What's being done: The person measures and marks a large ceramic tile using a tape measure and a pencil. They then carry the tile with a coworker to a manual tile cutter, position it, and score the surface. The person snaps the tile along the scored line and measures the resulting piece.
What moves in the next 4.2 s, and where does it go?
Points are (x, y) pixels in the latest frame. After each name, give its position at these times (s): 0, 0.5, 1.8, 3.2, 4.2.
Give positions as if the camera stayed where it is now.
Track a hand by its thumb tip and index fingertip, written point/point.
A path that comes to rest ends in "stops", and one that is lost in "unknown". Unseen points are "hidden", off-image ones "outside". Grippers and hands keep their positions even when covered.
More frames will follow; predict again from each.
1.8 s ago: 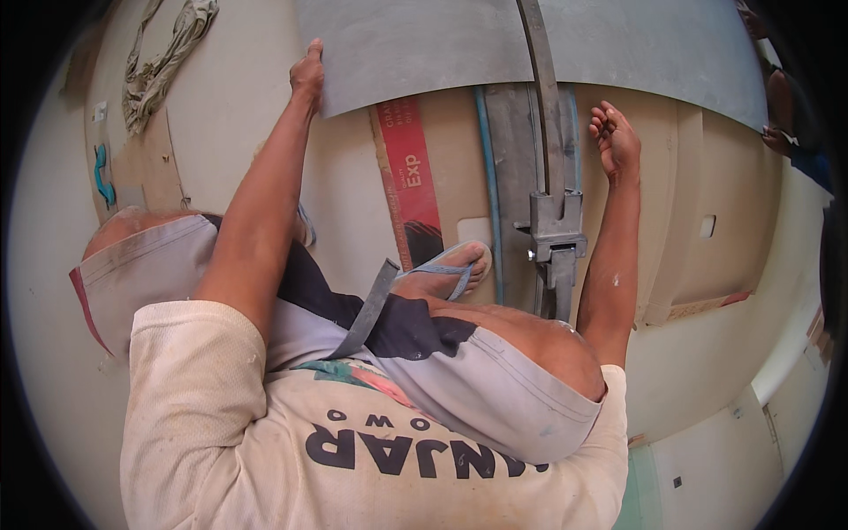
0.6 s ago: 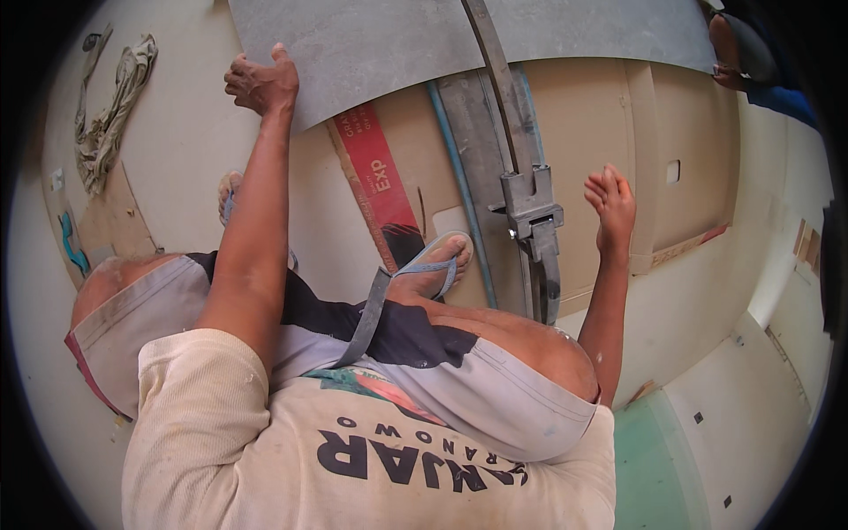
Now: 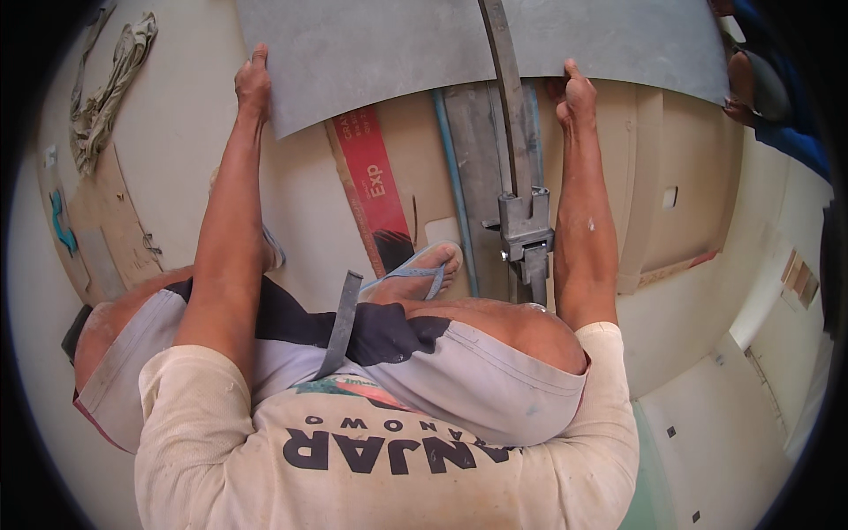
large gray ceramic tile: (457, 40) (456, 43) (456, 35) outside outside
left hand: (261, 45)/(276, 58) (261, 46)/(275, 52) (260, 42)/(276, 56) (267, 49)/(271, 81) (265, 9)/(249, 27)
right hand: (571, 60)/(564, 60) (571, 63)/(564, 64) (570, 58)/(561, 64) (573, 68)/(566, 80) (574, 73)/(566, 88)

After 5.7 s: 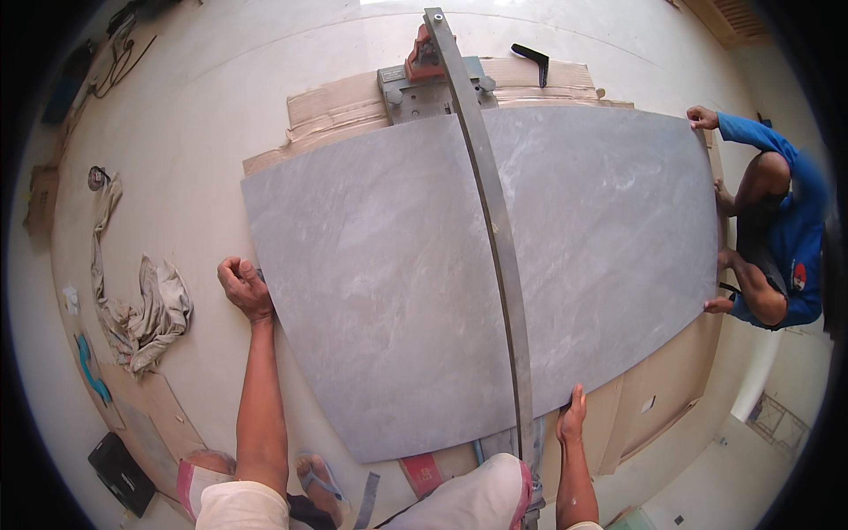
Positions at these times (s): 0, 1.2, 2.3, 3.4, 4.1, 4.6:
large gray ceramic tile: (470, 265) (444, 440) stops
tile cutter lever with teal grip: (530, 513) (530, 513) (543, 497) (544, 479) (539, 479) (537, 477)
left hand: (243, 259)/(239, 262) (407, 380)/(403, 370) (499, 447)/(498, 437) (500, 431)/(498, 421) (494, 423)/(493, 416) (492, 424)/(493, 417)
right hand: (580, 386)/(572, 379) (553, 518)/(561, 508) outside outside/(543, 529) (529, 529)/(539, 524) (528, 526)/(539, 521)

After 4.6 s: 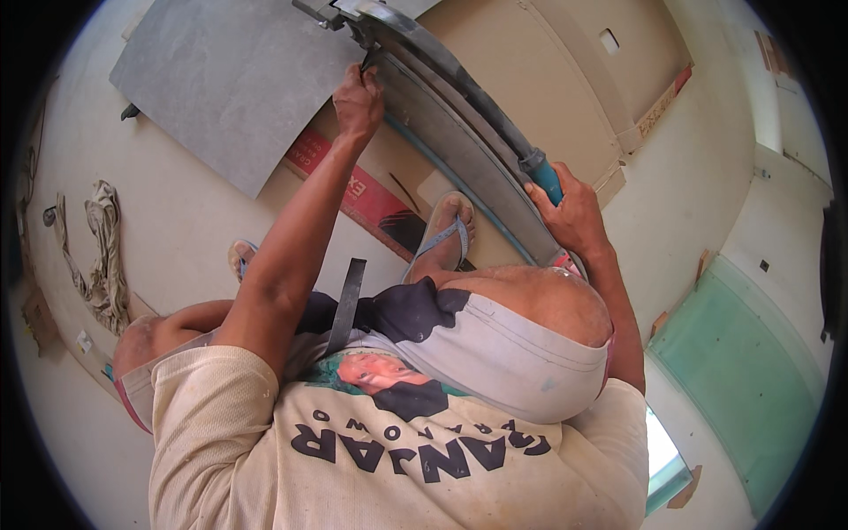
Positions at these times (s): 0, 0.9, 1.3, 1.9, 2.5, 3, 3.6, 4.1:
tile cutter lever with teal grip: (466, 87) (470, 90) (470, 92) outside outside outside hidden hidden
left hand: (368, 72)/(370, 70) (386, 78)/(380, 79) (387, 77)/(380, 78) outside outside outside (176, 5)/(159, 9) (155, 82)/(135, 106)
right hand: (531, 185)/(548, 176) (537, 190)/(554, 189) (535, 198)/(553, 192) outside unknown

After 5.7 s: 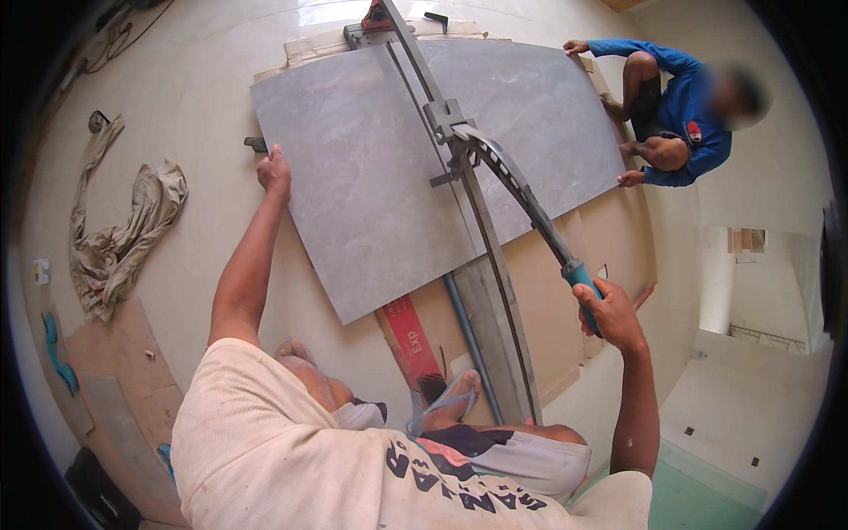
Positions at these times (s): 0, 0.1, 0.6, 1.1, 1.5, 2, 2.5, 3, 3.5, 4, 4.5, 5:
large gray ceramic tile: (404, 166) (400, 165) (390, 170) (375, 173) (369, 173) (368, 173) (276, 192) (193, 250) (190, 257) (193, 252) (192, 251) (178, 245)
tile cutter lever with teal grip: (533, 209) (540, 238) (558, 341) (527, 321) (527, 321) (527, 321) (527, 321) (527, 321) (527, 321) (527, 321) (527, 321) hidden
left hand: (276, 145)/(280, 164) (276, 144)/(280, 162) (278, 144)/(281, 159) (275, 143)/(277, 156) (274, 144)/(276, 159) (277, 142)/(288, 157) (180, 185)/(195, 198) (114, 283)/(119, 285) (125, 294)/(134, 298) (129, 292)/(137, 309) (117, 301)/(118, 310) (124, 303)/(116, 315)
right hand: (577, 279)/(584, 300) (583, 318)/(588, 334) (583, 411)/(588, 415) (568, 413)/(576, 406) (474, 323)/(473, 316) (430, 273)/(429, 271) (376, 274)/(380, 265) (277, 281)/(284, 278) (272, 288)/(280, 286) (277, 290)/(284, 293) (288, 290)/(291, 294) (194, 163)/(204, 165)

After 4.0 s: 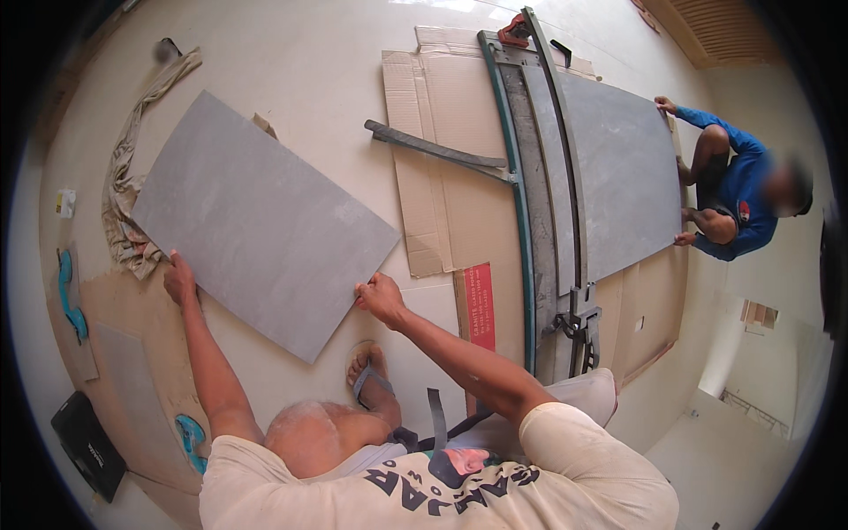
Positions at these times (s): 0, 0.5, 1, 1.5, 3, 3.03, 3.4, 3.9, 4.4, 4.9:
large gray ceramic tile: (262, 223) (261, 220) (246, 212) (246, 212) (246, 212) (246, 212) hidden hidden hidden hidden
left hand: (173, 250)/(179, 268) (156, 257)/(155, 266) (163, 260)/(152, 272) (165, 266)/(152, 275) unknown
right hand: (358, 285)/(364, 289) (370, 288)/(370, 291) (298, 130)/(307, 135) (166, 64)/(174, 33) unknown

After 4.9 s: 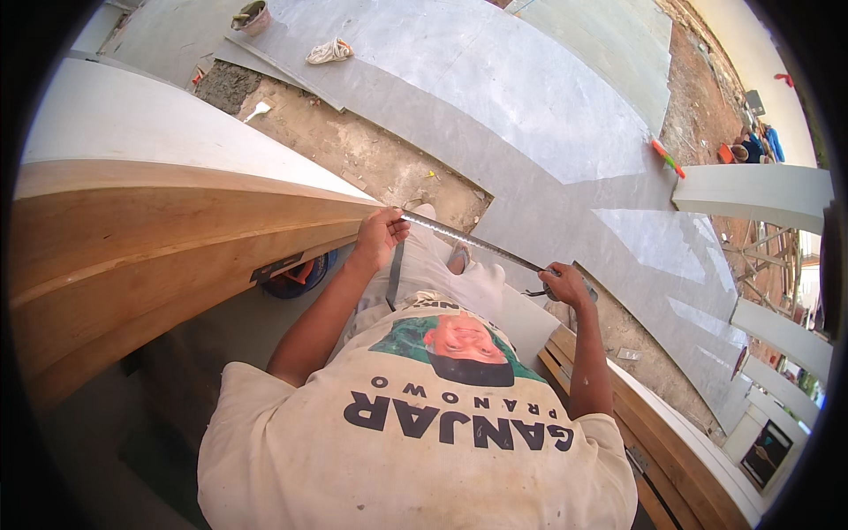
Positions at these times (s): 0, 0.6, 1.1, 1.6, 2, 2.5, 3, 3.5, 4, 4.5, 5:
tape measure: (554, 280) (482, 88) (418, 49) (404, 89) (406, 93) stops
left hand: (397, 213)/(397, 212) (368, 142)/(371, 144) (349, 155)/(352, 155) (362, 186)/(363, 186) stops
right hand: (542, 276)/(547, 279) (488, 111)/(502, 114) (439, 64)/(450, 60) (418, 94)/(423, 89) (416, 99)/(419, 94) stops

